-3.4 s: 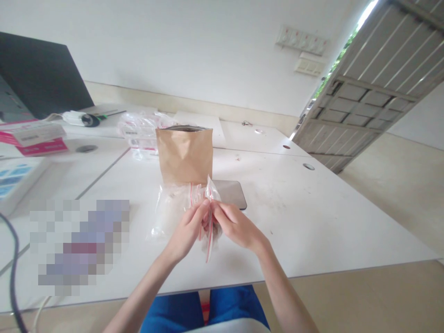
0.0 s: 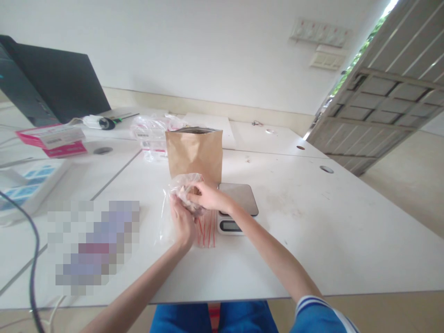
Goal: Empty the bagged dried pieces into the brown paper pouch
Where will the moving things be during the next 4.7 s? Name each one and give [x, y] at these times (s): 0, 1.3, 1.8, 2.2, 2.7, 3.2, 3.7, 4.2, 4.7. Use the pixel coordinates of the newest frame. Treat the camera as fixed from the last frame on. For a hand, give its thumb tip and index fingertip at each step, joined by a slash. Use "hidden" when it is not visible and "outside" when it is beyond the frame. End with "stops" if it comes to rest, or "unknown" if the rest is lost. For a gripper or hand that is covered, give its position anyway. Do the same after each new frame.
bunch of tan and brown dried pieces: [192, 193] [235, 155] [193, 115] [192, 128] [188, 132] [185, 131] [190, 129] stops
right hand: [183, 196]/[182, 196] [237, 139]/[233, 142] [189, 114]/[185, 109] [183, 133]/[182, 132] [187, 129]/[187, 131] [186, 124]/[192, 129] [192, 120]/[186, 129] [203, 124]/[197, 121] [229, 172]/[221, 166]

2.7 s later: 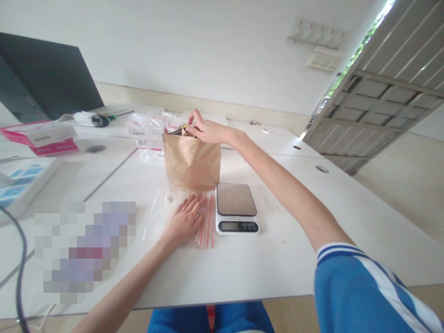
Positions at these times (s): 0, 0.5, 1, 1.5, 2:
left hand: [202, 212]/[205, 199] [202, 212]/[205, 201] [202, 212]/[205, 200] [202, 213]/[204, 201] [197, 211]/[199, 208]
right hand: [185, 128]/[186, 129] [185, 123]/[190, 128] [190, 119]/[185, 128] [202, 122]/[196, 119] [228, 172]/[220, 166]

